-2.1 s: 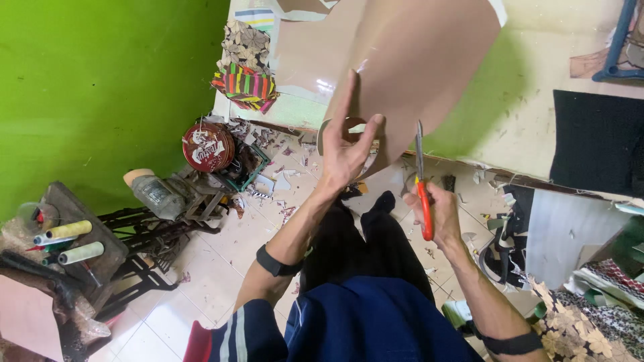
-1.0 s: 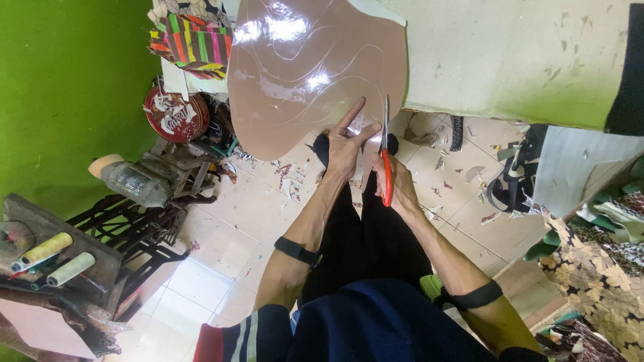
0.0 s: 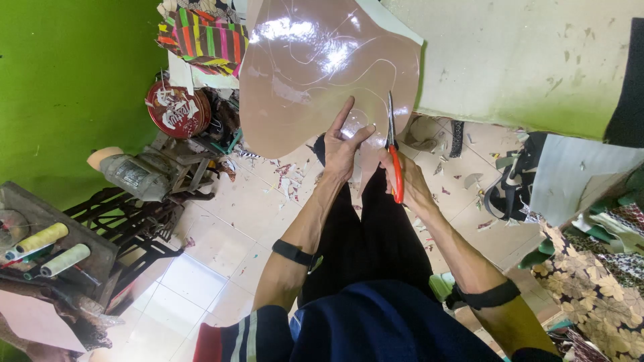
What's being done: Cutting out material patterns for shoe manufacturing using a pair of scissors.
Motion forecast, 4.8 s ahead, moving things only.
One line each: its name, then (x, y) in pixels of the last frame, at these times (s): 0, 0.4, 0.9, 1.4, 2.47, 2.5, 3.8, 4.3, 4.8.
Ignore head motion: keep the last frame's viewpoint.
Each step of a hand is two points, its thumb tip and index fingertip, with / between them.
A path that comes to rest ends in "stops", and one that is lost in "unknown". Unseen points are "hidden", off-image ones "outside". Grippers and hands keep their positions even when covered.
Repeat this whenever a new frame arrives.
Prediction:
scissors with orange and yellow handles: (392, 150) (399, 153) (412, 175) (406, 178) (400, 182) (400, 182) (411, 174) (401, 172) (390, 172)
glossy tan leather sheet: (328, 75) (331, 72) (345, 72) (360, 81) (356, 88) (356, 88) (365, 85) (368, 85) (365, 97)
left hand: (372, 130)/(353, 97) (372, 133)/(353, 97) (372, 137)/(352, 98) (378, 154)/(365, 114) (367, 156)/(352, 119) (366, 156)/(352, 119) (364, 162)/(353, 121) (356, 157)/(337, 119) (348, 161)/(330, 119)
right hand: (383, 149)/(384, 169) (390, 155)/(398, 177) (401, 186)/(405, 198) (397, 182)/(398, 197) (394, 185)/(399, 206) (394, 185)/(398, 205) (402, 186)/(413, 193) (395, 184)/(410, 200) (380, 182)/(390, 184)

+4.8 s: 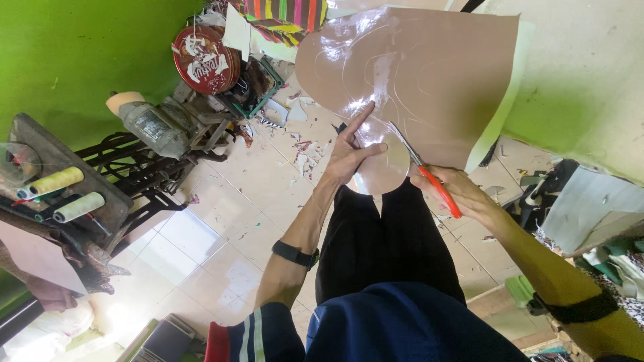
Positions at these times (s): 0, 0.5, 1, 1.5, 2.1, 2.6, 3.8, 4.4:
scissors with orange and yellow handles: (422, 169) (428, 164) (416, 155) (420, 148) (411, 145) (409, 145) (394, 149) (396, 152)
glossy tan leather sheet: (418, 85) (415, 82) (413, 83) (405, 73) (409, 77) (406, 74) (406, 83) (406, 86)
left hand: (385, 150)/(373, 102) (380, 146)/(370, 103) (372, 141)/(357, 97) (364, 132)/(348, 95) (370, 134)/(355, 93) (363, 127)/(352, 92) (357, 129)/(346, 88) (360, 131)/(345, 89)
right hand: (412, 177)/(416, 180) (421, 178)/(430, 186) (412, 167)/(423, 176) (417, 167)/(429, 165) (405, 155)/(423, 169) (405, 158)/(427, 171) (386, 162)/(396, 171) (383, 163)/(389, 171)

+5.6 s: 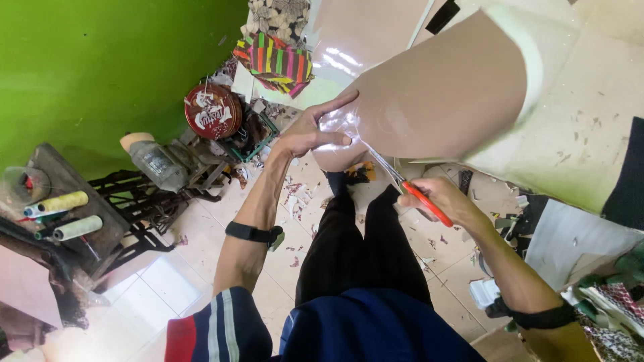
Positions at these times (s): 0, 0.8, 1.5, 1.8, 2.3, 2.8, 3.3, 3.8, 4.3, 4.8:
scissors with orange and yellow handles: (404, 184) (390, 189) (392, 186) (396, 185) (411, 187) (413, 178) (410, 174) (412, 177) (436, 199) (425, 194)
glossy tan leather sheet: (438, 101) (381, 122) (384, 116) (382, 113) (367, 107) (364, 109) (363, 118) (363, 131) (382, 151) (398, 108)
left hand: (347, 142)/(355, 97) (328, 148)/(342, 111) (330, 139)/(348, 98) (337, 140)/(349, 93) (351, 136)/(369, 74) (359, 138)/(370, 73) (368, 153)/(368, 88) (373, 156)/(363, 92) (361, 173)/(388, 111) (367, 172)/(403, 108)
right hand: (399, 202)/(414, 204) (387, 204)/(396, 205) (386, 201)/(398, 202) (390, 201)/(403, 205) (404, 209)/(411, 204) (403, 203)/(419, 201) (397, 197)/(414, 198) (400, 199)/(416, 201) (429, 225)/(447, 219) (423, 215)/(436, 219)

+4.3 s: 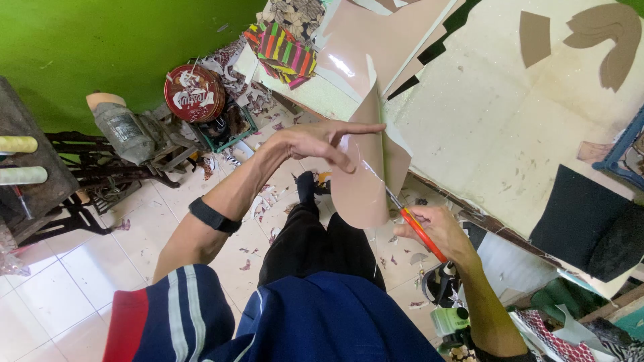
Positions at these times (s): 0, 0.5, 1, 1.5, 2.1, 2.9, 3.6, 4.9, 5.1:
scissors with orange and yellow handles: (404, 210) (396, 203) (402, 197) (402, 200) (400, 203) (399, 202) (393, 201) (377, 201) (377, 201)
glossy tan leather sheet: (370, 156) (394, 120) (388, 121) (382, 121) (385, 138) (388, 144) (389, 143) (385, 152) (385, 152)
left hand: (349, 170)/(382, 124) (356, 168)/(397, 121) (365, 160)/(396, 104) (361, 150)/(386, 103) (365, 167)/(388, 118) (367, 170)/(386, 118) (356, 159)/(368, 97) (352, 174)/(367, 121) (353, 174)/(366, 117)
right hand: (394, 231)/(409, 229) (392, 220)/(400, 228) (395, 213)/(399, 220) (394, 216)/(400, 223) (391, 210)/(397, 225) (386, 209)/(392, 221) (384, 216)/(393, 224) (370, 212)/(378, 226) (369, 212)/(380, 229)

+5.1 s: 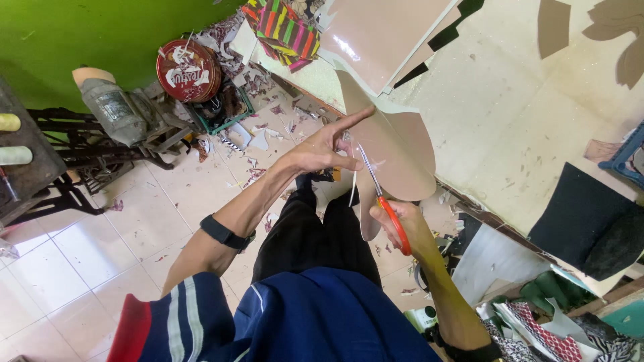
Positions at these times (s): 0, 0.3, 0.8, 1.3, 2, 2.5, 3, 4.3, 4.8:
scissors with orange and yellow handles: (380, 197) (382, 191) (383, 204) (392, 192) (403, 149) (392, 103) (388, 45) outside (520, 125)
glossy tan leather sheet: (392, 148) (402, 148) (396, 152) (406, 146) (524, 83) (473, 44) (558, 79) stops
curved tan shoe upper cutout: hidden hidden hidden hidden hidden (361, 126) (330, 79) (487, 83) (484, 61)
left hand: (358, 169)/(373, 110) (362, 172)/(380, 107) (347, 160)/(382, 99) (342, 173)/(397, 124) (368, 126)/(417, 57) (362, 76)/(384, 19) (331, 25)/outside (492, 96)/(541, 68) (527, 32)/outside
right hand: (372, 208)/(382, 225) (375, 199)/(380, 218) (391, 209)/(379, 232) (400, 196)/(388, 223) (399, 165)/(397, 177) (381, 109)/(391, 136) (339, 87)/(356, 65) (610, 133)/(611, 146) (472, 141)/(495, 129)

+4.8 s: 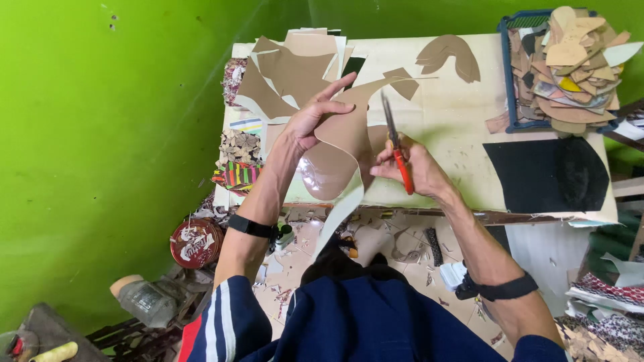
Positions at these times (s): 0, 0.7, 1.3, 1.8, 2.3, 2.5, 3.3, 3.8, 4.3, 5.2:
scissors with orange and yellow handles: (395, 148) (365, 137) (394, 133) (372, 153) (362, 159) (361, 160) (361, 161) (356, 155) (346, 156) (359, 166)
curved tan shoe upper cutout: (344, 131) (343, 153) (349, 94) (358, 91) (348, 116) (350, 115) (331, 112) (328, 120) (314, 131) (314, 119)
left hand: (348, 109)/(356, 76) (329, 140)/(336, 117) (328, 99)/(325, 80) (334, 99)/(325, 71) (331, 117)/(320, 88) (329, 117)/(318, 88) (325, 119)/(315, 90) (335, 126)/(325, 97) (324, 134)/(310, 108) (313, 152)/(308, 128)
right hand: (375, 173)/(386, 158) (352, 156)/(361, 144) (376, 144)/(394, 133) (360, 167)/(366, 168) (349, 173)/(360, 176) (349, 172)/(360, 176) (347, 177)/(366, 185) (343, 166)/(354, 176) (336, 166)/(353, 182) (356, 174)/(347, 178)

